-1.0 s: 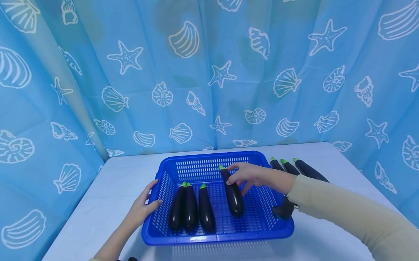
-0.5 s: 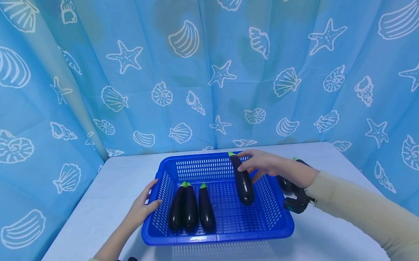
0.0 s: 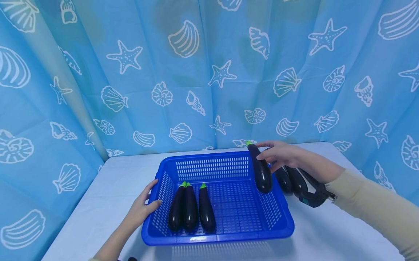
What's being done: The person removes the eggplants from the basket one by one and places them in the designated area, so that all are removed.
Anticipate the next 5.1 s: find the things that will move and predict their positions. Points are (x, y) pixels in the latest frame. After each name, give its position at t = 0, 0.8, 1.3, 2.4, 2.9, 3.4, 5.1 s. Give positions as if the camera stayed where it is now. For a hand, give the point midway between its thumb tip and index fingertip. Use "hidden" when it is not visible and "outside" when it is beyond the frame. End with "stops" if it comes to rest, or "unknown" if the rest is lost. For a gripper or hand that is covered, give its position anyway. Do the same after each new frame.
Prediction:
dark purple eggplant: (260, 169) (287, 158) (301, 156) (330, 165) (335, 168) hidden (318, 176)
right hand: (258, 150) (283, 142) (298, 141) (326, 150) (331, 154) unknown

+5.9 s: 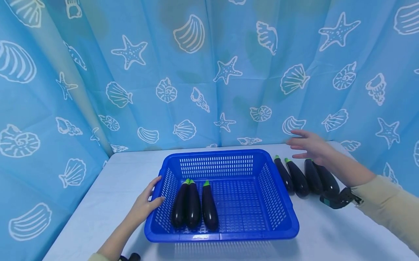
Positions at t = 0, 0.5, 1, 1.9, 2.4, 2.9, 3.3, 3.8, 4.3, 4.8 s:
dark purple eggplant: (209, 207) (209, 207) (209, 207) (209, 207) (209, 207) (209, 207) (212, 200) (219, 192) (236, 186) (262, 183)
right hand: (288, 134) (259, 143) (231, 159) (211, 186) (211, 191) (211, 191) (214, 184) (220, 175) (236, 169) (261, 162)

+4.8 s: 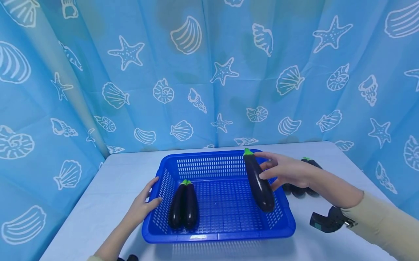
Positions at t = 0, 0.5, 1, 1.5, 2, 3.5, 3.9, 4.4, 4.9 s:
dark purple eggplant: (259, 182) (286, 184) (306, 193) (310, 212) (312, 224) (311, 228) stops
right hand: (258, 162) (283, 165) (303, 173) (307, 190) (308, 203) (309, 185) (298, 164) (268, 149) (231, 154)

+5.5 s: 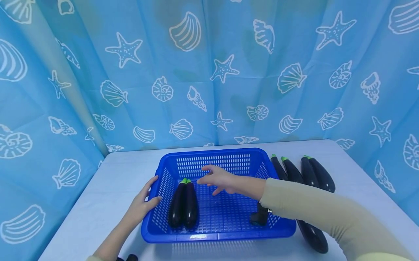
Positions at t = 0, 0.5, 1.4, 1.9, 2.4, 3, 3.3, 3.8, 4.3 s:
dark purple eggplant: (191, 206) (191, 206) (191, 206) (196, 200) (206, 195) (218, 192) (227, 185) (250, 182) (277, 185)
right hand: (203, 173) (195, 186) (193, 190) (197, 184) (207, 179) (217, 174) (227, 167) (248, 163) (274, 163)

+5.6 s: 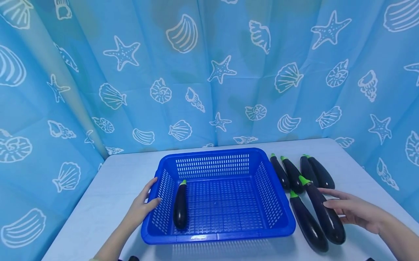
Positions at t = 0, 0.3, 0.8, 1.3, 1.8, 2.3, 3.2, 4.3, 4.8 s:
dark purple eggplant: (324, 212) (329, 219) (332, 223) (327, 222) (322, 221) stops
right hand: (320, 193) (323, 199) (325, 204) (321, 205) (321, 200) (317, 180) (283, 158) (222, 151) (199, 161)

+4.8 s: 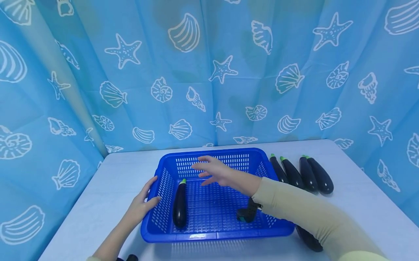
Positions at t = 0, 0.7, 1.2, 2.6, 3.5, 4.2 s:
dark purple eggplant: (180, 205) (180, 205) (178, 205) (186, 197) (205, 195) (223, 192)
right hand: (200, 161) (187, 183) (185, 190) (189, 184) (206, 182) (222, 176)

